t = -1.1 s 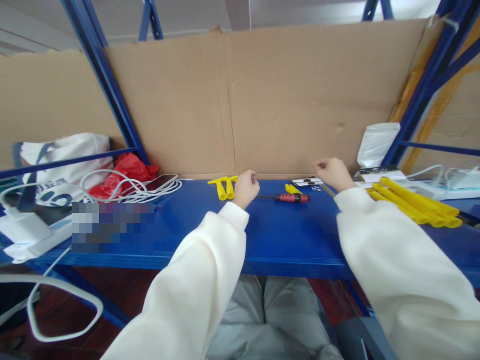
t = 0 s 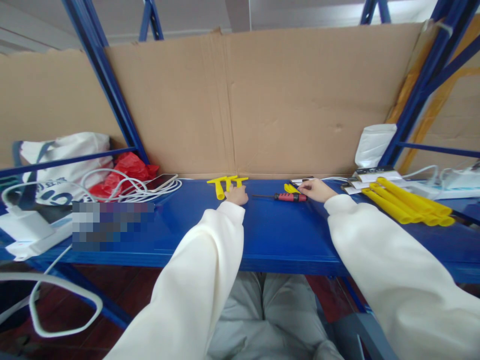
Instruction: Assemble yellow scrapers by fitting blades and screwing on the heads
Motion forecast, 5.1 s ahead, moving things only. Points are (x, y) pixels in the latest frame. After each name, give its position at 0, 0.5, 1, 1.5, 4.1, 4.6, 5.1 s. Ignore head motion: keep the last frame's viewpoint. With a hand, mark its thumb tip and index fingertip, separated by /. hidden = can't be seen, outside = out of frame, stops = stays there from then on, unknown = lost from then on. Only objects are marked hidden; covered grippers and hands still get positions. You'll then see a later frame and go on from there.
yellow T-shaped scraper handle: (239, 183) (250, 183) (282, 180) (279, 186) (272, 189) stops
metal scraper blade: hidden hidden hidden hidden hidden (322, 179) (284, 179)
left hand: (245, 194)/(246, 188) (245, 193)/(251, 189) (267, 190)/(277, 191) (270, 194)/(280, 183) (269, 197)/(273, 185) (269, 196)/(274, 186) (269, 196)/(278, 187)
right hand: (300, 189)/(296, 192) (299, 190)/(297, 193) (298, 184)/(295, 173) (298, 179)/(294, 177) unknown

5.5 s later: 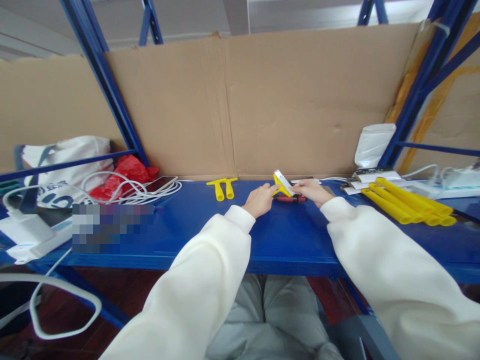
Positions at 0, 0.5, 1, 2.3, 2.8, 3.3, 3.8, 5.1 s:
yellow T-shaped scraper handle: (275, 190) (276, 189) (272, 188) (273, 198) (273, 199) (269, 196) (263, 198) (264, 198)
metal scraper blade: (284, 181) (285, 180) (282, 181) (296, 193) (296, 194) (292, 186) (282, 188) (285, 189)
left hand: (270, 197)/(279, 187) (269, 196)/(281, 185) (268, 196)/(283, 186) (280, 201)/(294, 193) (287, 199)/(294, 188) (279, 194)/(288, 183) (274, 196)/(279, 186) (276, 196)/(281, 186)
right hand: (287, 189)/(290, 191) (289, 189)/(289, 191) (285, 191)/(286, 192) (286, 185)/(292, 189) (287, 183)/(290, 188) (299, 184)/(299, 189) (291, 195)/(295, 197) (304, 194)/(302, 198)

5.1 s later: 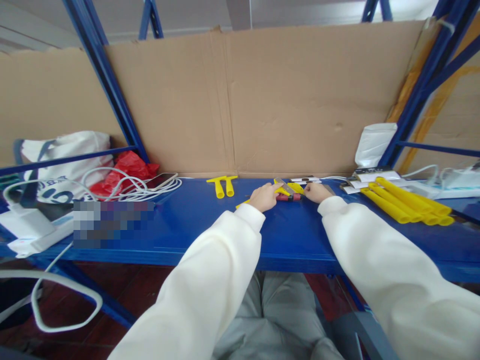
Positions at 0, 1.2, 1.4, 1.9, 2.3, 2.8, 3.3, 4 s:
yellow scraper clamp plate: (296, 188) (306, 179) (304, 177) (296, 180) (291, 187) stops
right hand: (305, 192)/(303, 196) (305, 178)/(305, 174) (304, 176)/(303, 174) (295, 177)/(294, 178) (288, 182)/(288, 183) (288, 182)/(288, 183) (288, 184)/(289, 184) (312, 182)/(308, 183)

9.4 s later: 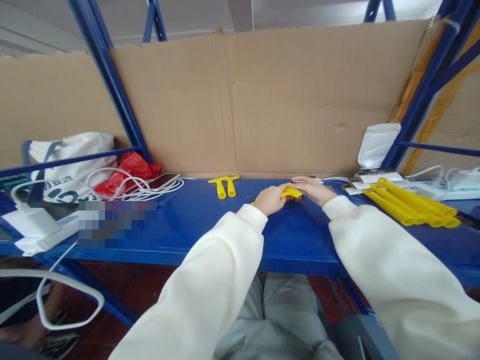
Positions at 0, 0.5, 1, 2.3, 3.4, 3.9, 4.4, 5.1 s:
yellow T-shaped scraper handle: (277, 197) (278, 197) (279, 197) (270, 196) (272, 205) (272, 204) (267, 202) (264, 202)
metal scraper blade: hidden hidden hidden (279, 163) hidden (282, 175) hidden hidden
yellow scraper clamp plate: (293, 191) (290, 192) (291, 192) (278, 170) (280, 182) (280, 179) (267, 176) (261, 179)
red and black screwdriver: (292, 199) (292, 199) (292, 199) (292, 199) (292, 199) (292, 199) (286, 198) (305, 176)
left hand: (285, 197)/(289, 185) (280, 199)/(287, 192) (281, 199)/(287, 191) (283, 182)/(282, 182) (286, 193)/(287, 192) (286, 189)/(285, 186) (273, 184)/(272, 183) (269, 186)/(267, 185)

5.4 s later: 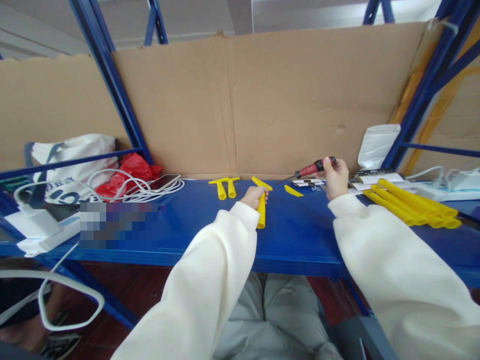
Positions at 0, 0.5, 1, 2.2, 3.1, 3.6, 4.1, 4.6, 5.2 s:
right hand: (323, 155)/(325, 160) (321, 156)/(321, 161) (322, 156)/(322, 162) (322, 157)/(325, 163) (316, 159)/(320, 163) (322, 154)/(324, 165) (319, 156)/(323, 165) (320, 162)/(319, 162) (321, 165)/(314, 160)

